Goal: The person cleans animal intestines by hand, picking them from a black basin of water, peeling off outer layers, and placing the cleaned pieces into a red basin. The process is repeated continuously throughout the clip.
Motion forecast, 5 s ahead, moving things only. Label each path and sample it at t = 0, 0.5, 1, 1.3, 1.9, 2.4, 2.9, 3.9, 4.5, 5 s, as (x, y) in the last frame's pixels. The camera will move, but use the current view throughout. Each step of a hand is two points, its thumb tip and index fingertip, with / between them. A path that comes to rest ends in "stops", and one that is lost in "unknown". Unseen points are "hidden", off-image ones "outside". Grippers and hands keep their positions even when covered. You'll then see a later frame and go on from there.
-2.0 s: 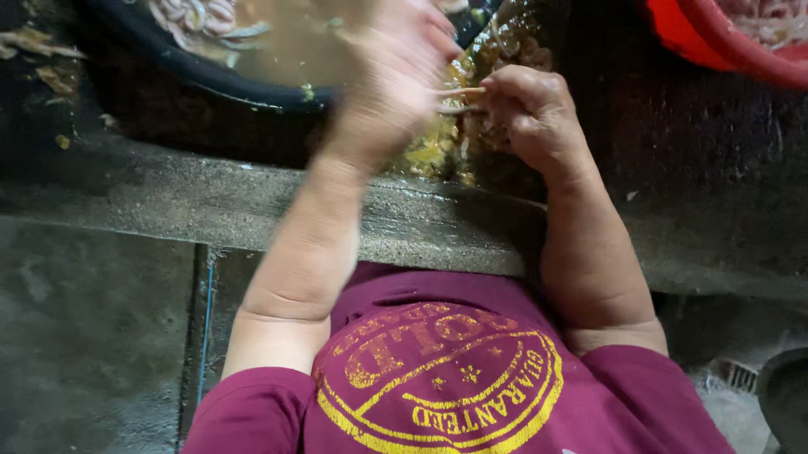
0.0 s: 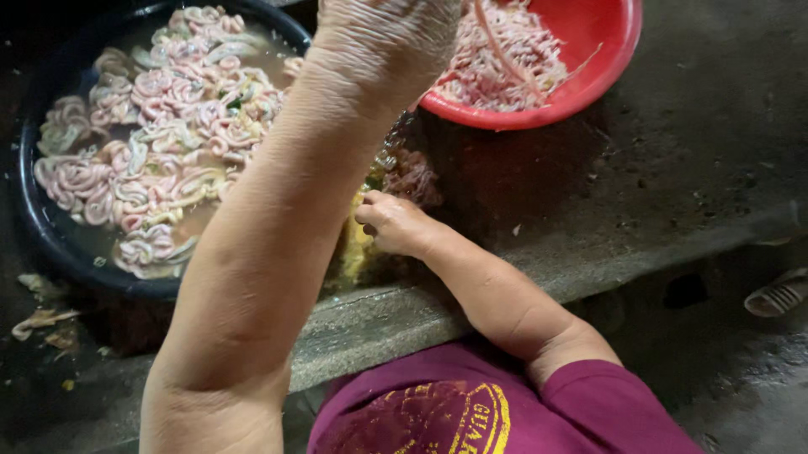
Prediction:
long pink intestine with membrane: hidden hidden hidden hidden (245, 196) (257, 155) (325, 212) (299, 211) (320, 228) (286, 203)
right hand: (373, 233)/(357, 220) (360, 221)/(352, 216) (392, 112)/(390, 85) (288, 208)/(280, 203) (271, 210)/(258, 215) (235, 131)/(222, 130) (343, 203)/(315, 177) (317, 211)/(312, 205) (344, 210)/(340, 204) (310, 215)/(293, 194)

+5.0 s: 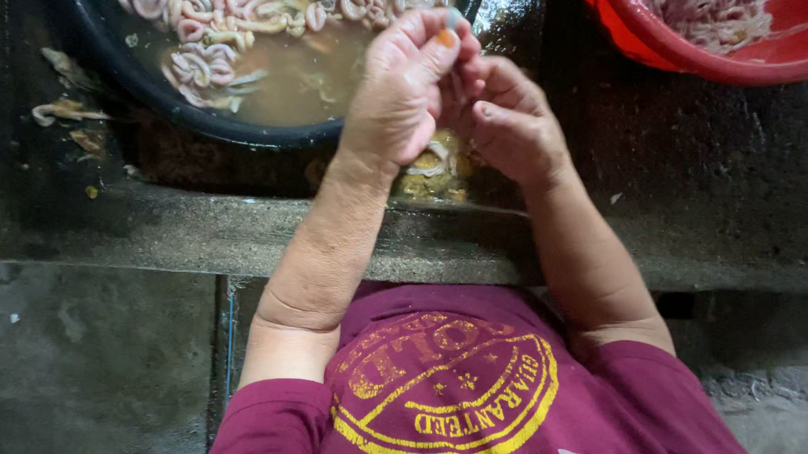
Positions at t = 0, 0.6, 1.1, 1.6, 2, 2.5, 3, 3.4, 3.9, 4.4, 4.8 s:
long pink intestine with membrane: (457, 91) (474, 130) (479, 129) (426, 72) (494, 119) (429, 88) (542, 64) (464, 82) (417, 79) (479, 126) (450, 116)
left hand: (449, 31)/(458, 33) (461, 138)/(470, 112) (458, 130)/(460, 82) (337, 30)/(345, 32) (476, 137)/(481, 101) (507, 131)/(497, 57) (369, 41)/(376, 34) (432, 70)/(446, 74) (288, 50)/(301, 54) (454, 101)/(473, 105) (425, 85)/(421, 47)
right hand: (475, 117)/(463, 82) (480, 125)/(470, 112) (487, 123)/(478, 117) (506, 106)/(500, 105) (520, 96)/(514, 96) (543, 71)/(542, 80) (709, 67)/(710, 92) (614, 114)/(617, 86) (519, 130)/(511, 126) (508, 107)/(500, 96) (470, 122)/(470, 109)

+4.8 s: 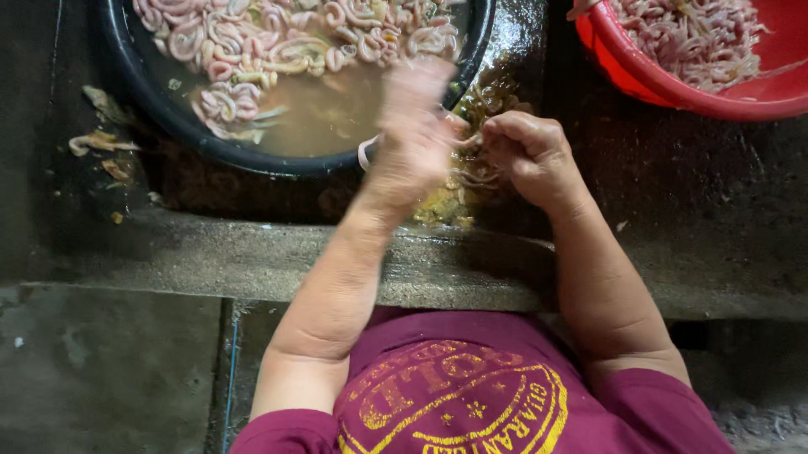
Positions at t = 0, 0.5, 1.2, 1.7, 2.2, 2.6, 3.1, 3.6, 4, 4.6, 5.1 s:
long pink intestine with membrane: (470, 139) (489, 134) (477, 136) (445, 124) (473, 140) (453, 130) (452, 136) (484, 151) (481, 160) (452, 130) (465, 152)
left hand: (446, 111)/(444, 77) (470, 120)/(476, 134) (439, 112)/(447, 121) (402, 89)/(401, 52) (465, 128)/(467, 138) (403, 101)/(421, 116) (425, 111)/(429, 87) (484, 138)/(492, 143) (492, 134)/(496, 121) (395, 93)/(403, 85) (457, 108)/(468, 88)
right hand: (488, 144)/(488, 132) (515, 111)/(516, 115) (540, 146)/(520, 117) (481, 146)/(463, 139) (486, 138)/(484, 135) (494, 144)/(492, 148) (484, 159)/(476, 151) (497, 151)/(487, 139) (477, 166)/(469, 134) (532, 117)/(527, 129) (465, 150)/(458, 140)

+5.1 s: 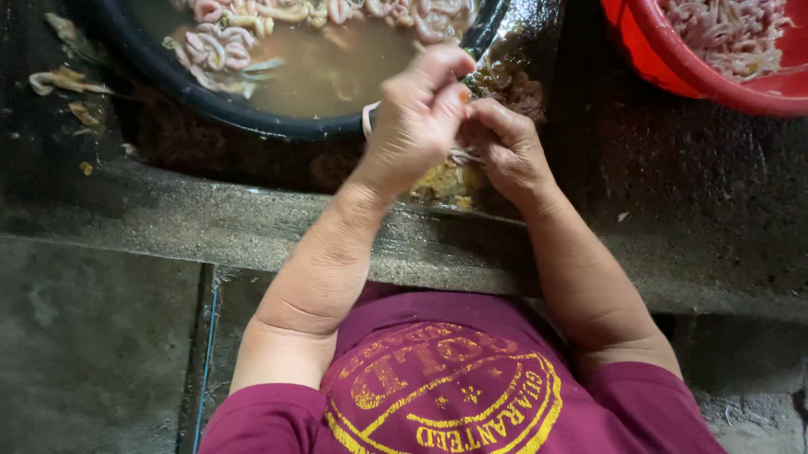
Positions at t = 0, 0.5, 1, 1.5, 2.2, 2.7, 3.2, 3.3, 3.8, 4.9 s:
long pink intestine with membrane: (465, 132) (460, 115) (461, 97) (432, 79) (484, 121) (418, 92) (444, 109) (480, 105) (435, 75) (467, 88)
left hand: (460, 85)/(473, 63) (428, 70)/(436, 51) (437, 78)/(444, 79) (349, 34)/(356, 45) (493, 99)/(499, 99) (321, 11)/(335, 32) (410, 55)/(413, 57) (463, 84)/(466, 85) (411, 32)/(428, 45) (440, 71)/(449, 87)
right hand: (463, 130)/(457, 120) (480, 118)/(480, 116) (476, 121)/(471, 121) (479, 119)/(476, 123) (475, 120)/(467, 97) (492, 120)/(488, 118) (514, 104)/(500, 101) (506, 103)/(501, 96) (484, 112)/(480, 107) (485, 109)/(485, 107)

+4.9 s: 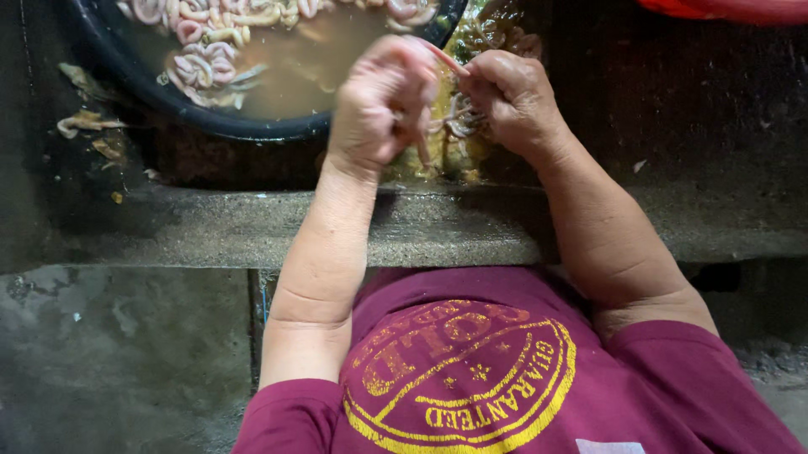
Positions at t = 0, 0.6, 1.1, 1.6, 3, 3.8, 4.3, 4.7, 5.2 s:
long pink intestine with membrane: (442, 66) (457, 85) (494, 45) outside hidden hidden hidden hidden hidden
looped pale pink intestine piece: hidden hidden hidden hidden (418, 96) (434, 79) (452, 82) (457, 77) (464, 89)
left hand: (406, 55)/(419, 70) (444, 87)/(447, 50) (483, 42)/(488, 48) outside (399, 24)/(408, 12) (421, 49)/(427, 64) (455, 78)/(455, 79) (452, 83)/(450, 74) (446, 86)/(449, 83)
right hand: (470, 82)/(469, 81) (469, 92)/(465, 81) (483, 121)/(473, 104) (493, 78)/(492, 78) (440, 96)/(432, 87) (460, 90)/(447, 75) (459, 75)/(449, 66) (459, 75)/(453, 66) (475, 67)/(466, 70)

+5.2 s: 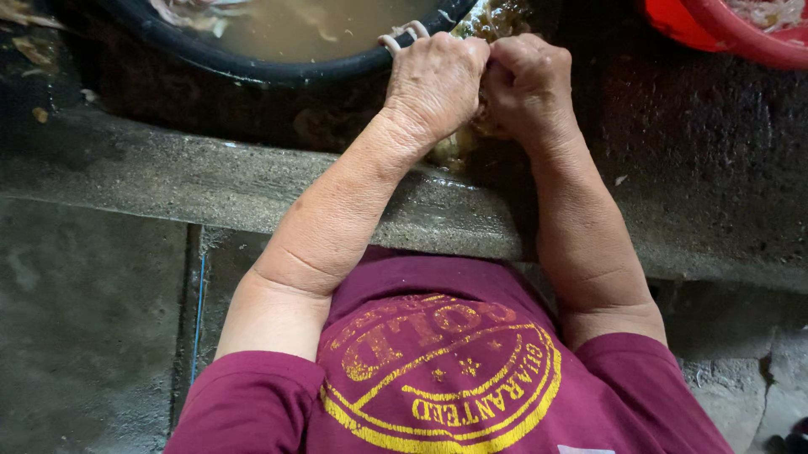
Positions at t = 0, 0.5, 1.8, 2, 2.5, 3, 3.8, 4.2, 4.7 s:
looped pale pink intestine piece: (484, 76) (475, 57) (469, 58) (472, 59) (429, 13) (450, 31) (423, 11) (447, 65) (485, 65)
left hand: (466, 68)/(469, 66) (466, 35)/(470, 44) (455, 39)/(455, 46) (449, 38)/(453, 50) outside outside outside outside/(445, 12) (487, 56)/(482, 55)
right hand: (500, 56)/(491, 56) (499, 59)/(488, 50) (483, 69)/(484, 58) (489, 60)/(491, 50) (523, 67)/(521, 60) (459, 93)/(452, 77) (460, 91)/(453, 69) (471, 97)/(465, 87) (478, 71)/(484, 57)

